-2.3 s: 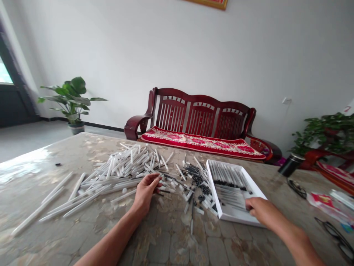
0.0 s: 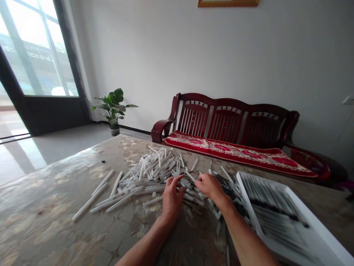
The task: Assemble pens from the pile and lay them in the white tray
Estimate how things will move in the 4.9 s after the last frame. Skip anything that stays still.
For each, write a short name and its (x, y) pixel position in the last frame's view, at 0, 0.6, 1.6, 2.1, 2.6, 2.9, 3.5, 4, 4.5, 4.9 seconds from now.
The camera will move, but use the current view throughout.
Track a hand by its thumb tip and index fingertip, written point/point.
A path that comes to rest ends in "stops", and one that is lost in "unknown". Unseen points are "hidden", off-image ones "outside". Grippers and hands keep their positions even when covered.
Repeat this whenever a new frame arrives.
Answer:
translucent white pen barrel: hidden hidden (175, 182) (175, 181) (174, 179) (182, 183) (189, 190) (178, 183) (179, 184) (183, 187)
small pen tip: hidden hidden hidden hidden hidden hidden hidden hidden (214, 200) (205, 192)
left hand: (183, 188)/(184, 177) (181, 178)/(184, 183) (176, 178)/(175, 180) (176, 179)/(176, 180) (183, 179)/(179, 182) (191, 185)/(187, 187) (196, 191)/(195, 194) (183, 182)/(181, 183) (184, 184)/(182, 185) (188, 186)/(186, 187)
right hand: (198, 182)/(199, 187) (203, 186)/(202, 188) (203, 198)/(196, 194) (204, 199)/(197, 195) (207, 198)/(199, 195) (206, 199)/(197, 195) (200, 198)/(203, 196) (221, 197)/(216, 195) (220, 204)/(213, 204) (208, 194)/(204, 192)

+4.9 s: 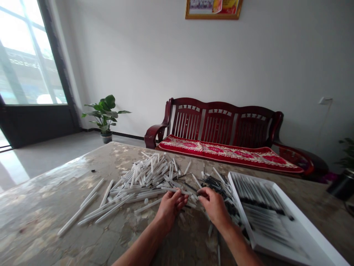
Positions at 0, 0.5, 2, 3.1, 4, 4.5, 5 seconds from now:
translucent white pen barrel: (175, 191) (177, 193) (180, 194) (180, 195) (181, 195) (182, 195) (187, 195)
left hand: (181, 190)/(179, 191) (183, 192)/(181, 193) (188, 193)/(183, 194) (189, 194)/(185, 196) (189, 194)/(185, 196) (190, 195)/(186, 196) (192, 195)/(191, 197)
right hand: (200, 196)/(196, 194) (194, 197)/(192, 196) (195, 196)/(193, 203) (195, 195)/(194, 202) (196, 193)/(194, 206) (195, 193)/(196, 208) (202, 192)/(207, 208)

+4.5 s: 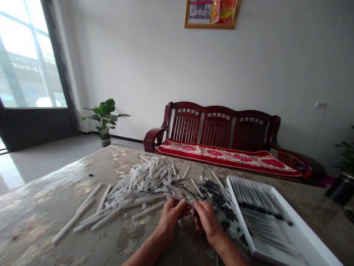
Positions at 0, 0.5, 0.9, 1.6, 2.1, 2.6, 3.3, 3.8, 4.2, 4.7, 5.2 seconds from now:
translucent white pen barrel: (180, 200) (185, 200) (188, 201) (178, 197) (170, 194) (177, 197) (180, 198) (180, 199) (180, 199) (181, 201) (184, 205)
black pen cap: hidden hidden hidden hidden (205, 212) (199, 204) (196, 204) (196, 205) (196, 204) (194, 205) (196, 210)
left hand: (188, 200)/(184, 201) (190, 200)/(189, 202) (187, 201)/(193, 219) (184, 195)/(181, 195) (181, 194)/(178, 194) (183, 195)/(181, 196) (185, 197)/(182, 197) (184, 198)/(182, 198) (184, 198)/(182, 198) (187, 200)/(184, 200) (189, 204)/(187, 205)
right hand: (193, 198)/(194, 214) (200, 197)/(205, 213) (203, 199)/(210, 213) (199, 195)/(195, 210) (207, 216)/(207, 216) (200, 207)/(195, 205) (199, 206)/(193, 203) (198, 206)/(193, 204) (198, 206)/(194, 203) (196, 207)/(192, 204) (192, 215)/(193, 216)

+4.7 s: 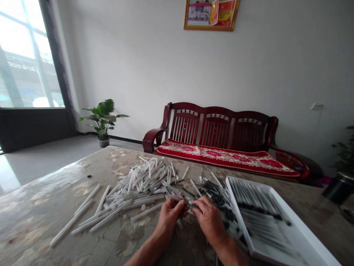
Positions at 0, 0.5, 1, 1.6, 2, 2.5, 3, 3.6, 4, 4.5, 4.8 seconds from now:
translucent white pen barrel: (181, 202) (184, 206) (194, 209) (262, 214) (257, 217) hidden hidden hidden hidden hidden hidden
thin black ink refill: hidden hidden hidden hidden hidden hidden hidden (179, 195) (186, 192) (188, 193) (191, 194)
left hand: (186, 201)/(183, 201) (188, 205)/(186, 205) (192, 206)/(190, 205) (188, 200)/(187, 204) (186, 199)/(185, 202) (173, 191)/(172, 193) (166, 186)/(166, 188) (168, 188)/(168, 189) (177, 191)/(178, 191) (180, 197)/(181, 199) (184, 207)/(188, 206)
right hand: (195, 208)/(191, 205) (191, 216)/(193, 217) (203, 218)/(200, 216) (275, 215)/(270, 217) (273, 221)/(267, 222) (220, 207)/(214, 207) (182, 193)/(182, 192) (181, 197)/(181, 197) (185, 201)/(181, 202) (192, 194)/(188, 203) (193, 194)/(193, 203)

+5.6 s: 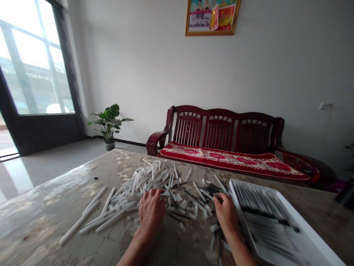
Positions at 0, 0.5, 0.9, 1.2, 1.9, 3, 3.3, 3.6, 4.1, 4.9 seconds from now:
thin black ink refill: (209, 193) (210, 194) (193, 197) (185, 208) (212, 191) (195, 197) (196, 197) (196, 197) (195, 200) (196, 201)
left hand: (161, 198)/(164, 193) (158, 203)/(161, 198) (164, 203)/(165, 202) (176, 205)/(177, 203) (177, 205)/(182, 198) (177, 196)/(176, 196) (176, 201)/(178, 200) (178, 201)/(173, 206) (177, 207)/(175, 209) (175, 207)/(174, 209)
right hand: (216, 197)/(215, 196) (218, 197)/(215, 193) (202, 203)/(196, 203) (189, 209)/(186, 199) (211, 186)/(211, 190) (198, 202)/(193, 197) (201, 199)/(197, 198) (200, 201)/(196, 199) (198, 203)/(193, 201) (198, 203)/(193, 201)

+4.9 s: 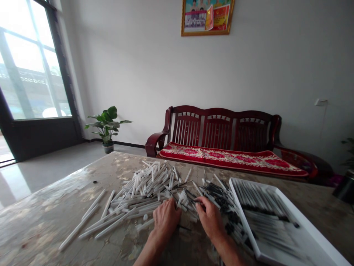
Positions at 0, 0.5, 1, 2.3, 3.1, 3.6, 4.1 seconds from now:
translucent white pen barrel: (179, 201) (169, 190) (170, 193) (176, 197) stops
left hand: (176, 208)/(175, 210) (175, 190)/(172, 194) (175, 193)/(172, 195) (182, 198)/(181, 200) (180, 196)/(178, 197) stops
right hand: (199, 203)/(194, 201) (200, 204)/(195, 204) (200, 204)/(196, 204) (230, 218)/(225, 219) (227, 214)/(220, 214) (202, 213)/(193, 211) (201, 216)/(193, 215)

